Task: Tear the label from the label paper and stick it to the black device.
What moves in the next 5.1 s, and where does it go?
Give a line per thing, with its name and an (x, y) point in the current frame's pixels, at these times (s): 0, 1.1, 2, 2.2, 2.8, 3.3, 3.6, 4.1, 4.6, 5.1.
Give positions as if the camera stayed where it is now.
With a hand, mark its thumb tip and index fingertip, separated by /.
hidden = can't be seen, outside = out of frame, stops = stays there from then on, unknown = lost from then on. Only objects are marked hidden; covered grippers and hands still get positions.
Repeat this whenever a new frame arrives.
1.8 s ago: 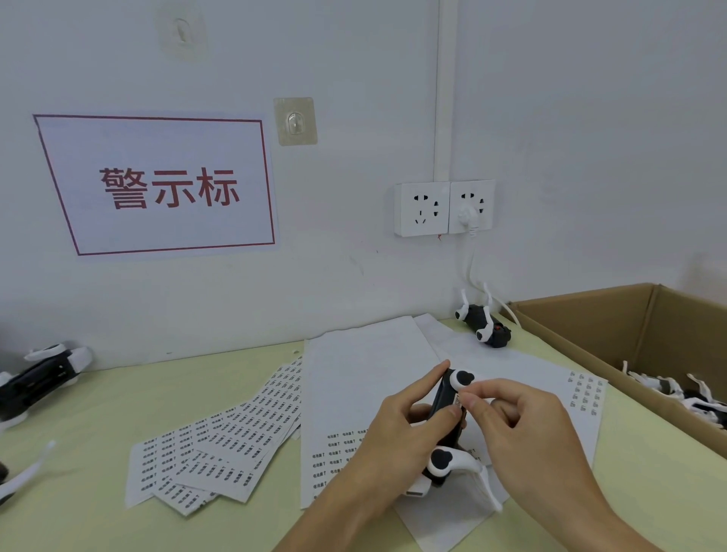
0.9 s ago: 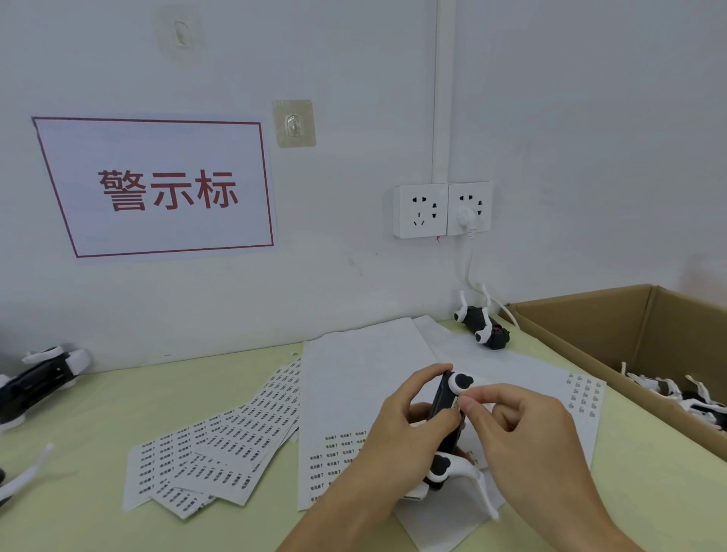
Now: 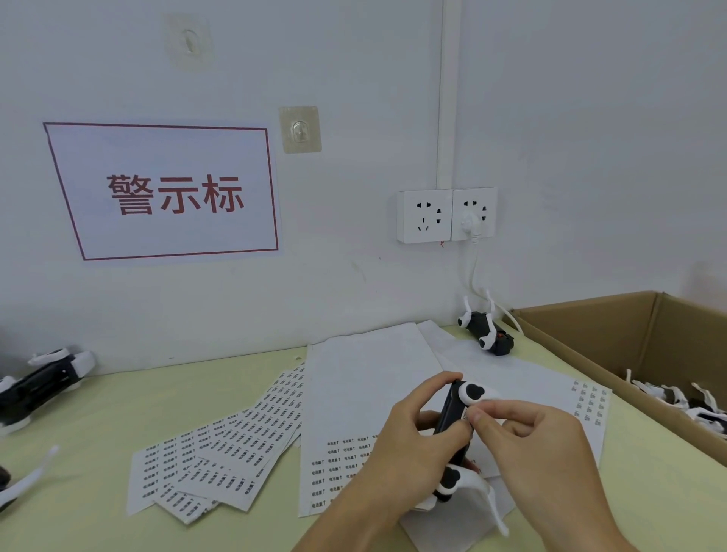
black robot dog toy with white legs: (452, 438) (453, 439) (441, 434) (439, 434) (438, 434) (438, 434) (433, 430) (440, 432) (444, 435) (442, 401)
small white printed label: (465, 412) (467, 416) hidden hidden (449, 407) (449, 411) (442, 404) (450, 410) (458, 416) (461, 387)
left hand: (473, 416)/(472, 373) (479, 421)/(478, 376) (456, 420)/(455, 372) (453, 429)/(455, 372) (451, 433)/(450, 372) (449, 430)/(450, 372) (439, 424)/(441, 367) (449, 430)/(447, 374) (455, 440)/(453, 405) (430, 407)/(411, 372)
right hand: (466, 409)/(464, 415) (463, 412)/(467, 420) (482, 447)/(436, 419) (482, 438)/(434, 415) (496, 471)/(433, 440) (485, 449)/(433, 418) (493, 445)/(453, 426) (490, 439)/(438, 422) (472, 406)/(446, 379) (477, 390)/(466, 363)

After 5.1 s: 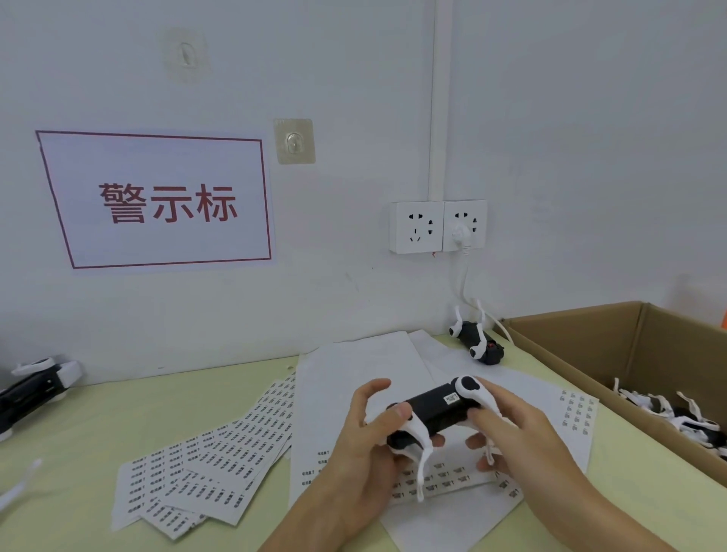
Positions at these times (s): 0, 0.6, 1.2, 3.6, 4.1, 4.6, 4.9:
black robot dog toy with white legs: (28, 395) (28, 395) (28, 395) (199, 326) (313, 377) (312, 374) (316, 371)
left hand: (420, 418)/(402, 383) (387, 381)/(399, 393) (380, 377)/(404, 396) (225, 308)/(221, 319) (309, 350)/(305, 371) (303, 353)/(300, 376) (303, 362)/(304, 375)
right hand: (468, 401)/(457, 374) (438, 436)/(461, 385) (462, 408)/(456, 395) (519, 441)/(492, 416) (515, 426)/(496, 428) stops

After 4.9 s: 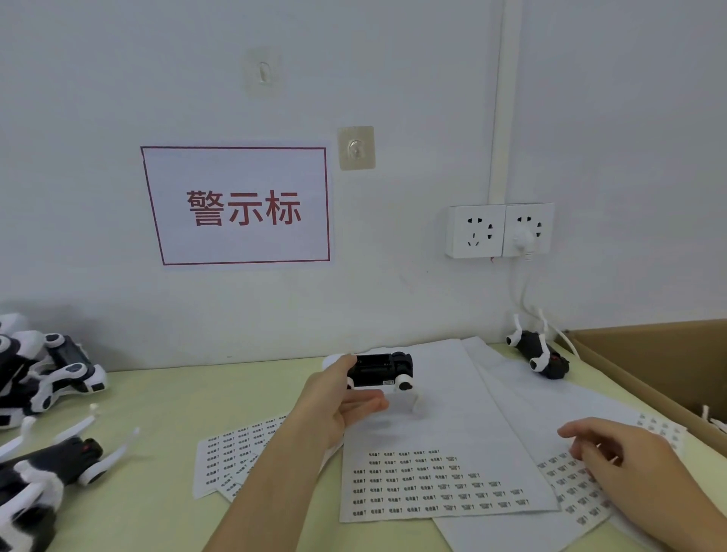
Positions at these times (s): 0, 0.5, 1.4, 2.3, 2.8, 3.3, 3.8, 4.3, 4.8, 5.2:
black robot dog toy with white legs: (375, 371) (426, 382) (515, 399) outside stops
black robot dog toy with white legs: (49, 464) (49, 464) (49, 464) (49, 464) (49, 464) (215, 436) (328, 416) (409, 402) (398, 400) (381, 393)
left hand: (360, 361)/(360, 374) (399, 355)/(391, 383) (482, 372)/(478, 378) (420, 358)/(427, 369) unknown
right hand: (583, 448)/(557, 443) (534, 430)/(528, 383) (549, 410)/(535, 386) (664, 408)/(643, 396) unknown

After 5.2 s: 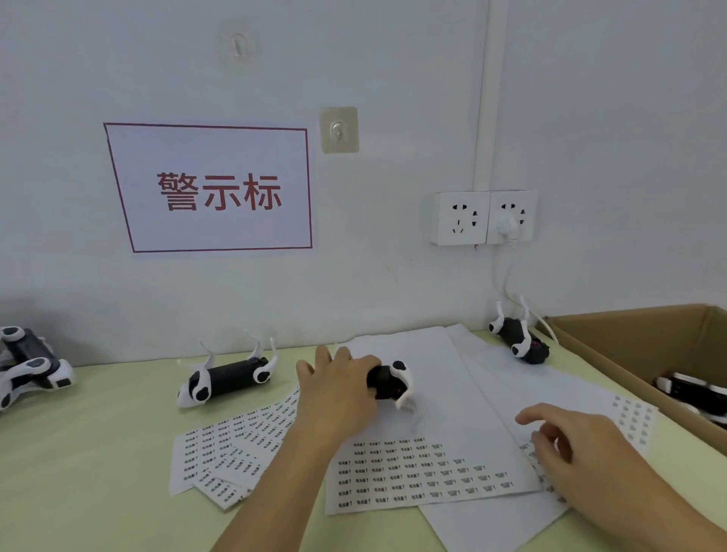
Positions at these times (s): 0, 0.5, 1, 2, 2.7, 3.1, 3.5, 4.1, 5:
black robot dog toy with white legs: (366, 382) (350, 379) stops
left hand: (368, 378)/(377, 359) (513, 454)/(505, 398) (506, 447)/(494, 431) (504, 440)/(496, 435) (503, 436)/(505, 450) (492, 432)/(500, 450) (492, 437)/(500, 458) (486, 434)/(494, 453) (470, 419)/(480, 433)
right hand: (531, 437)/(512, 431) (516, 452)/(501, 427) (526, 417)/(520, 439) (504, 440)/(497, 453) (499, 443)/(498, 463) (493, 445)/(491, 463) (493, 444)/(495, 469) (497, 447)/(498, 464) (512, 436)/(501, 451)

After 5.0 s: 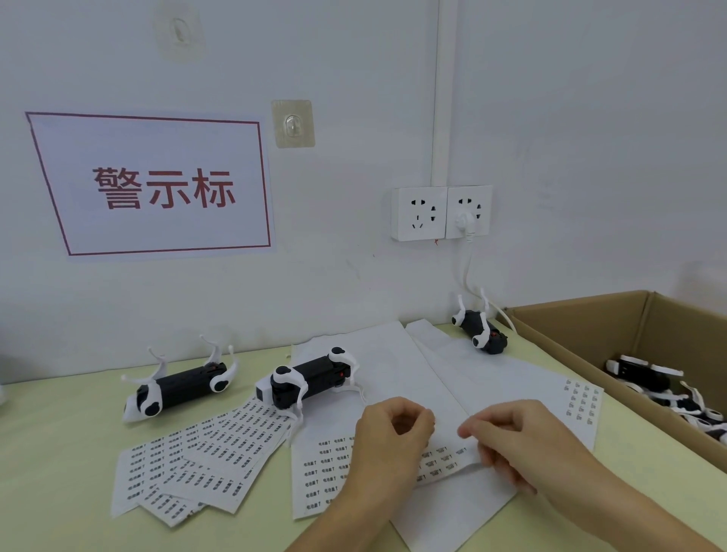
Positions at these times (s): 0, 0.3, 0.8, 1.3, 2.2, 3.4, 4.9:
small white printed label: hidden (441, 421) (464, 420) (450, 416) (429, 395) (452, 432) (463, 412)
left hand: (428, 411)/(438, 424) (444, 407)/(450, 418) (449, 408)/(454, 417) (438, 411)/(456, 423) (430, 404)/(436, 408) (443, 428)/(449, 440) (394, 374)/(418, 371)
right hand: (468, 425)/(457, 441) (454, 421)/(446, 460) (458, 419)/(461, 435) (466, 409)/(450, 423) (449, 423)/(424, 395) (456, 427)/(448, 434) (466, 414)/(464, 426)

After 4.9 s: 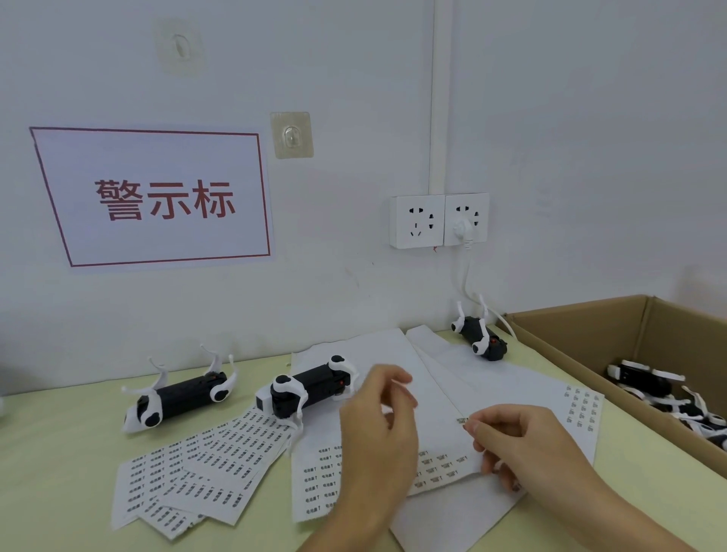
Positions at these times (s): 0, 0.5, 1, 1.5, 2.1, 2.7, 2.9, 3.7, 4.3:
black robot dog toy with white legs: (309, 386) (312, 386) (334, 402) (398, 415) (422, 429) (423, 429) (423, 428) (423, 424) (424, 423)
small white printed label: (462, 420) (457, 427) (456, 421) (445, 421) (450, 428) (450, 427) stops
left hand: (393, 383)/(417, 380) (310, 392)/(308, 377) (335, 407)/(320, 395) (411, 432)/(394, 426) (442, 447)/(436, 422) (455, 439)/(438, 449) (455, 436)/(432, 451) (454, 420)/(424, 440) (454, 420)/(424, 442)
right hand: (466, 422)/(463, 434) (459, 428)/(458, 440) (460, 423)/(458, 434) (447, 422)/(450, 438) (452, 426)/(461, 450) (450, 424)/(445, 438) stops

